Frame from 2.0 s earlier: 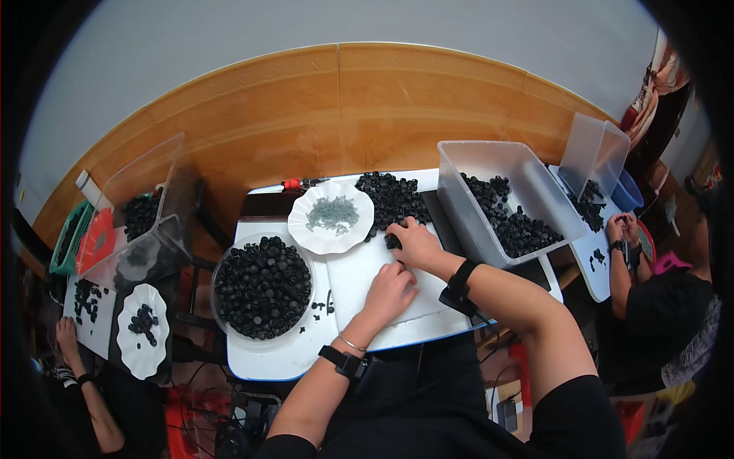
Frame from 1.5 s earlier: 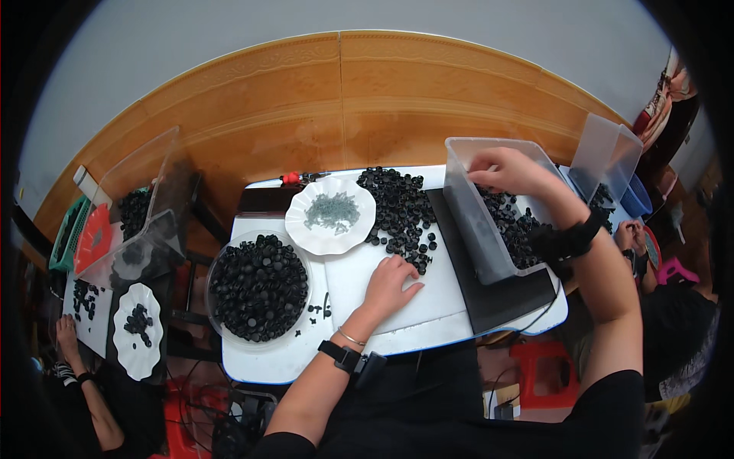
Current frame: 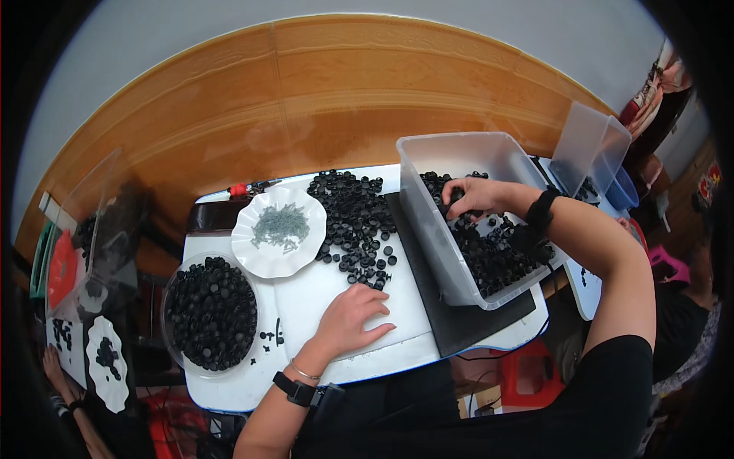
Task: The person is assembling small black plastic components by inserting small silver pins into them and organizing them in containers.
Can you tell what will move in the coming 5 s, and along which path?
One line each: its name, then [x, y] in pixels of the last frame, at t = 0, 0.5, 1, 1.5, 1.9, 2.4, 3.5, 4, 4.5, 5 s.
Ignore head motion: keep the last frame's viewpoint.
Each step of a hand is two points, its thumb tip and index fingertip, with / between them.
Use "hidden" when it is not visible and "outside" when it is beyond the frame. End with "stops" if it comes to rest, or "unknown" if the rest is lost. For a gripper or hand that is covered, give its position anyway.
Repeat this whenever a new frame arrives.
handful of black plastic parts: [455, 197] [475, 173] [355, 232] hidden hidden hidden hidden hidden hidden hidden
small black plastic insert: hidden hidden hidden hidden [369, 300] [364, 297] [344, 302] [348, 301] stops
small silver pin: hidden hidden hidden hidden hidden hidden [297, 263] [316, 288] [342, 297] [341, 298]
left hand: [392, 325]/[384, 315] [390, 315]/[382, 307] [376, 317]/[373, 308] [292, 252]/[292, 246] [291, 240]/[295, 240] [288, 245]/[291, 243] [295, 267]/[297, 260] [313, 293]/[313, 283] [341, 299]/[338, 293] [337, 298]/[338, 291]
right hand: [453, 223]/[452, 208] [462, 202]/[462, 185] [349, 251]/[353, 236] [353, 254]/[355, 228] [369, 291]/[369, 280] [364, 303]/[362, 293] [346, 309]/[340, 299] [351, 306]/[348, 295] stops

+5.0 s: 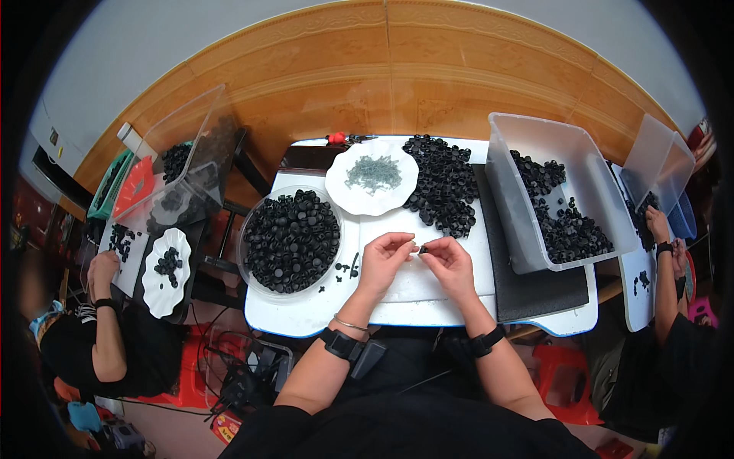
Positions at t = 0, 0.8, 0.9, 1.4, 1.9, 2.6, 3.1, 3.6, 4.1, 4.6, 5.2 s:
small black plastic insert: [423, 249] [422, 249] [422, 250] [424, 250] [422, 251] [428, 247] [448, 244] [447, 250] [423, 245] [414, 255] hidden
small silver pin: [415, 247] [418, 247] [417, 247] [419, 251] [418, 251] [423, 247] [432, 251] [441, 254] [419, 250] hidden hidden
round black plastic cap: hidden hidden hidden hidden hidden hidden hidden [410, 228] [397, 243] [397, 246] [401, 271]
left hand: [411, 246]/[413, 239] [414, 251]/[414, 240] [414, 252]/[414, 241] [413, 248]/[415, 239] [414, 247]/[413, 240] [433, 442]/outside [424, 226]/[428, 208] [414, 238]/[416, 222] [390, 242]/[399, 233] [388, 247]/[397, 238] [391, 272]/[402, 259]
right hand: [423, 257]/[427, 246] [425, 256]/[425, 247] [425, 256]/[425, 247] [425, 256]/[426, 247] [424, 258]/[425, 249] [427, 253]/[433, 240] [448, 250]/[453, 241] [447, 254]/[450, 246] [422, 251]/[425, 241] [416, 260]/[419, 251] unknown

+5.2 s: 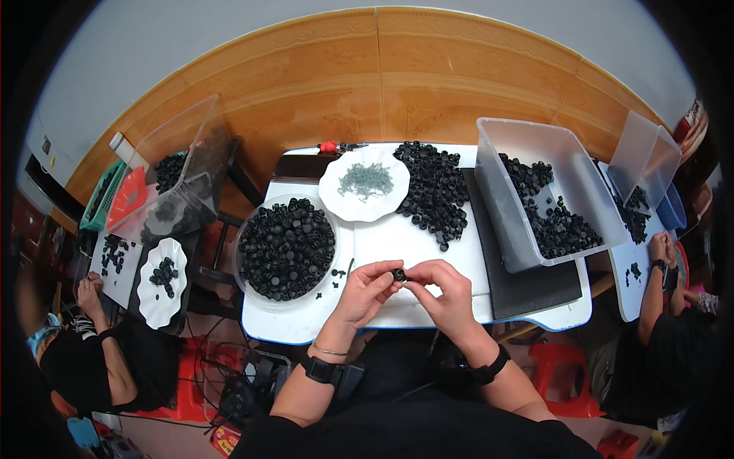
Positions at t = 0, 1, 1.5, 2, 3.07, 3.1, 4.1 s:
small black plastic insert: hidden [413, 287] [415, 287] [415, 291] [414, 304] [413, 303] hidden
round black plastic cap: [398, 274] [409, 285] [412, 286] [412, 290] [413, 304] [412, 303] [420, 264]
left hand: [388, 275]/[399, 263] [400, 287]/[408, 273] [405, 290]/[411, 275] [402, 290]/[411, 278] [402, 300]/[399, 282] [403, 300]/[400, 281] [412, 257]/[414, 255]

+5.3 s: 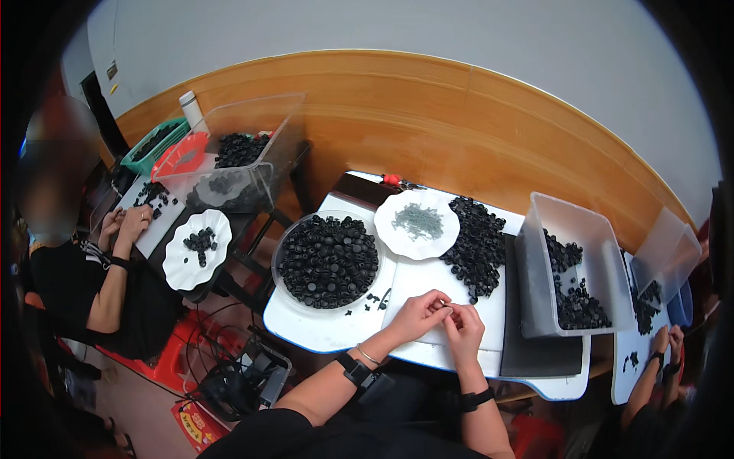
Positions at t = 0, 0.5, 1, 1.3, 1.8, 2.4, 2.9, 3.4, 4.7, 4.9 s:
round black plastic cap: [445, 305] [442, 304] [328, 229] hidden hidden hidden hidden hidden hidden hidden
left hand: [446, 311]/[449, 303] [442, 307]/[443, 297] [335, 234]/[329, 227] [332, 230]/[327, 221] unknown
right hand: [447, 315]/[450, 307] [442, 315]/[446, 300] [445, 312]/[451, 302] [445, 311]/[446, 303] [448, 314]/[448, 309] [444, 315]/[447, 309] [440, 314]/[441, 308] [441, 316]/[441, 309] [459, 270]/[460, 265] [453, 279]/[456, 275]

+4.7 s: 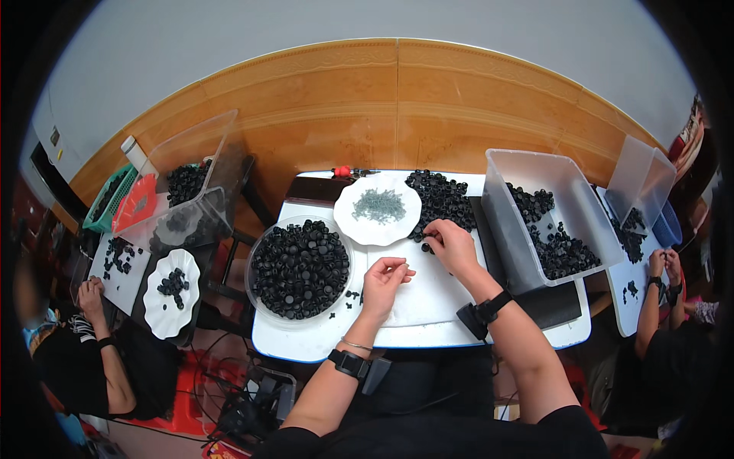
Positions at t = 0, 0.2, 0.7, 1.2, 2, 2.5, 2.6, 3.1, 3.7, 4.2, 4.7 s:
small silver pin: [406, 264] [405, 263] [413, 271] [424, 273] [418, 274] [422, 277] [430, 275] [437, 272] [436, 268] [413, 299] hidden
small black plastic insert: [427, 234] [423, 247] [421, 273] [430, 273] [424, 273] [426, 274] [434, 270] [440, 267] [439, 264] [419, 297] [412, 297]
round black plastic cap: hidden hidden hidden hidden hidden hidden hidden hidden [404, 272] [403, 289] [408, 294]
left hand: [405, 267]/[405, 261] [403, 267]/[403, 262] [406, 270]/[406, 264] [419, 273]/[420, 269] [414, 274]/[416, 268] [416, 278]/[419, 272] [415, 269]/[417, 262] [424, 250]/[427, 245] [398, 272]/[403, 264] [393, 290]/[394, 288] [396, 294]/[400, 287]
right hand: [430, 244]/[430, 238] [426, 254]/[428, 250] [422, 281]/[423, 267] [429, 280]/[431, 273] [424, 279]/[427, 272] [427, 279]/[431, 273] [432, 275]/[436, 269] [443, 267]/[445, 263] [442, 266]/[445, 261] [420, 304]/[425, 293] [416, 304]/[419, 293]

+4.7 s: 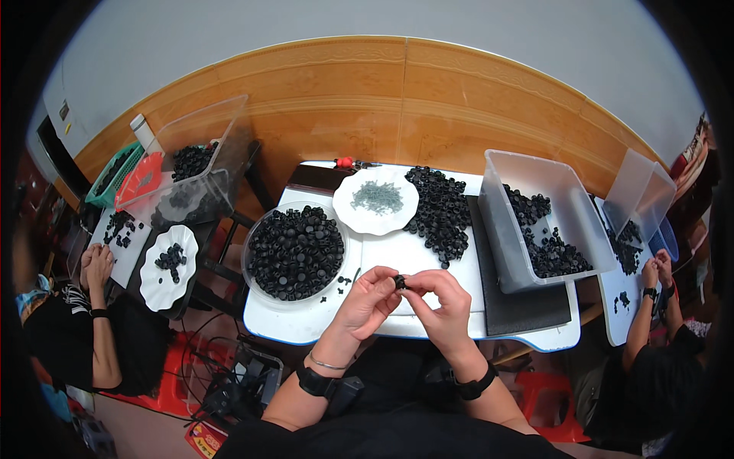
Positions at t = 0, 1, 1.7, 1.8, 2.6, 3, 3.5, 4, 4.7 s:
small black plastic insert: [403, 283] [411, 293] [414, 296] [413, 297] [408, 298] [400, 302] hidden hidden hidden
round black plastic cap: [399, 281] [409, 292] [412, 295] [411, 296] [406, 298] [398, 302] [292, 228] hidden hidden
left hand: [388, 281]/[392, 274] [401, 288]/[401, 284] [410, 315]/[415, 282] [411, 316]/[415, 283] [397, 296]/[404, 284] [391, 300]/[396, 289] [301, 230]/[295, 227] [371, 215]/[374, 216] [378, 200]/[375, 199]
right hand: [406, 291]/[410, 280] [407, 303]/[412, 279] [410, 306]/[413, 290] [410, 305]/[414, 290] [403, 304]/[406, 294] [393, 309]/[395, 299] [428, 271]/[426, 261] [439, 268]/[438, 267] [441, 267]/[439, 267]

